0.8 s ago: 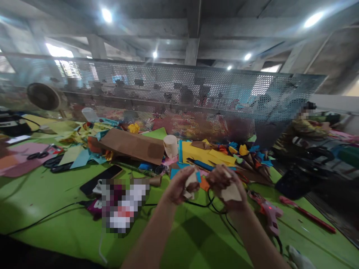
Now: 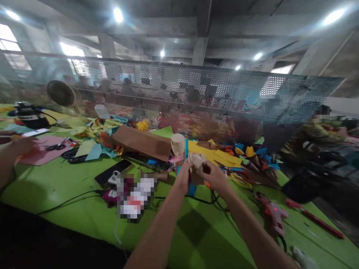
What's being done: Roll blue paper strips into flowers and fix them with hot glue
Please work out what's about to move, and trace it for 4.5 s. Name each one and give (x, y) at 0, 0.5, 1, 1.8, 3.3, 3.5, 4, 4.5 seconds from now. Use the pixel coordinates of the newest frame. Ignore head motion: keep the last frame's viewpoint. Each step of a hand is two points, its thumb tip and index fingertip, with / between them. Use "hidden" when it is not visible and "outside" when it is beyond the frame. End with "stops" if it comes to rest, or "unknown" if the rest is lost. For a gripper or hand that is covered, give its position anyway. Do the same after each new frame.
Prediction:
beige tissue sheet: (195, 173) (206, 188) (190, 197) (196, 230) (194, 223) (194, 224) (193, 224) (192, 222)
left hand: (196, 164)/(197, 158) (205, 184)/(199, 172) (185, 191)/(181, 181) (188, 241)/(190, 218) (184, 249)/(188, 240) (183, 241)/(184, 242) (180, 242)/(189, 237) (181, 232)/(182, 234)
right hand: (197, 169)/(200, 170) (218, 192)/(216, 189) outside (220, 249)/(207, 242) (210, 239)/(208, 239) (209, 235)/(210, 242) (211, 239)/(205, 240) (206, 228)/(207, 233)

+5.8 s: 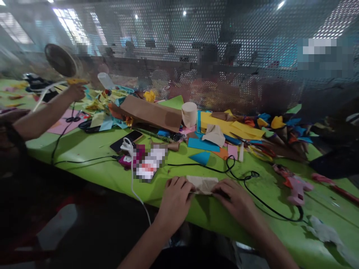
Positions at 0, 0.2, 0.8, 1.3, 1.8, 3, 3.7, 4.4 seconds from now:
beige tissue sheet: (202, 185) (203, 187) (202, 187) (203, 187) (204, 184) (209, 174) (230, 151) (235, 148)
left hand: (191, 194)/(194, 192) (193, 191)/(193, 192) (194, 191)/(194, 191) (193, 191)/(198, 189) (194, 182)/(196, 179) (205, 175)/(205, 180) (190, 158)/(190, 157) (179, 144)/(182, 140)
right hand: (215, 193)/(214, 195) (214, 191)/(215, 195) (213, 192)/(213, 194) (213, 193)/(211, 191) (213, 184)/(210, 181) (212, 175)/(210, 175) (226, 152)/(224, 149) (234, 146)/(233, 144)

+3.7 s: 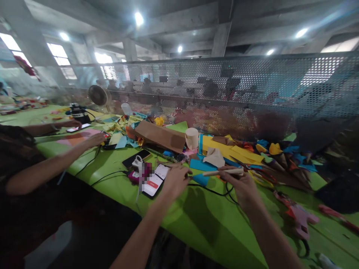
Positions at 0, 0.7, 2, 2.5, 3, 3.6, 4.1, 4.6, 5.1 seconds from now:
beige tissue sheet: (223, 173) (228, 170) (220, 178) (219, 177) (210, 174) hidden hidden hidden hidden
left hand: (190, 178)/(191, 177) (182, 165)/(185, 161) (221, 186)/(215, 179) (221, 185)/(215, 180) (217, 185)/(213, 178) (217, 187)/(212, 176) (221, 184)/(212, 174) (216, 188)/(216, 175) (215, 187)/(213, 177)
right hand: (219, 173)/(219, 171) (227, 169)/(227, 167) (220, 177)/(211, 175) (219, 176)/(217, 176) (216, 181)/(210, 177) (205, 184)/(207, 182) (213, 180)/(211, 172) (207, 184)/(208, 183) (208, 186)/(207, 183)

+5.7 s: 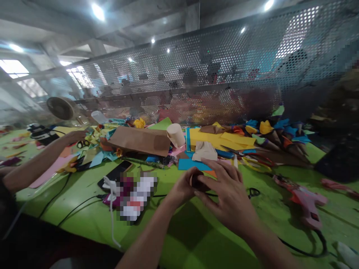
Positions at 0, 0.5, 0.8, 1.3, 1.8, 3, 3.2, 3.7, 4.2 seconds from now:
brown paper cone: (195, 181) (195, 178) (195, 179) (195, 178) (202, 172) (199, 177) (199, 176) (183, 157) (180, 160)
left hand: (211, 193)/(201, 178) (204, 191)/(202, 177) (206, 191)/(206, 174) (205, 188)/(199, 179) (206, 182)/(203, 170) (191, 178)/(195, 185) (192, 178)/(195, 184) (179, 163)/(180, 156) (180, 163)/(179, 155)
right hand: (200, 187)/(198, 180) (196, 191)/(194, 183) (194, 195)/(193, 189) (197, 190)/(194, 182) (207, 174)/(202, 173) (206, 186)/(206, 183) (206, 183)/(205, 184) (211, 163)/(208, 158) (210, 156)/(212, 161)

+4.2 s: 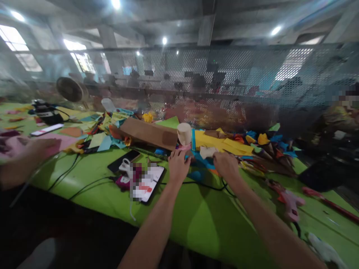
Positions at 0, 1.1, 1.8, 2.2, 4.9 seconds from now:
beige tissue sheet: (208, 152) (204, 192) (204, 194) (207, 196) (207, 196)
right hand: (216, 155)/(217, 159) (215, 205)/(212, 203) (216, 210)/(211, 200) outside/(199, 264) unknown

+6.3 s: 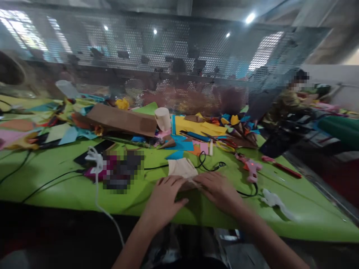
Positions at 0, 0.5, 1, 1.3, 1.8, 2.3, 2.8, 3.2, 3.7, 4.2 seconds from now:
beige tissue sheet: (183, 171) (182, 176) (181, 179) (182, 180) (183, 171) (183, 171) (182, 180) (183, 181) stops
left hand: (184, 198)/(188, 181) (177, 194)/(183, 191) (180, 202)/(183, 196) (179, 201)/(182, 195) (180, 205)/(186, 188) (182, 203)/(186, 188) (183, 203)/(184, 196) (181, 199)/(184, 196) (183, 206)/(183, 195) (169, 190)/(171, 187)
right hand: (199, 186)/(193, 181) (196, 186)/(192, 185) (195, 190)/(194, 190) (197, 188)/(196, 190) (139, 187)/(133, 188) (141, 181)/(137, 181) (196, 195)/(193, 192) (197, 193)/(196, 195) (197, 194)/(195, 196) (195, 186)/(193, 185)

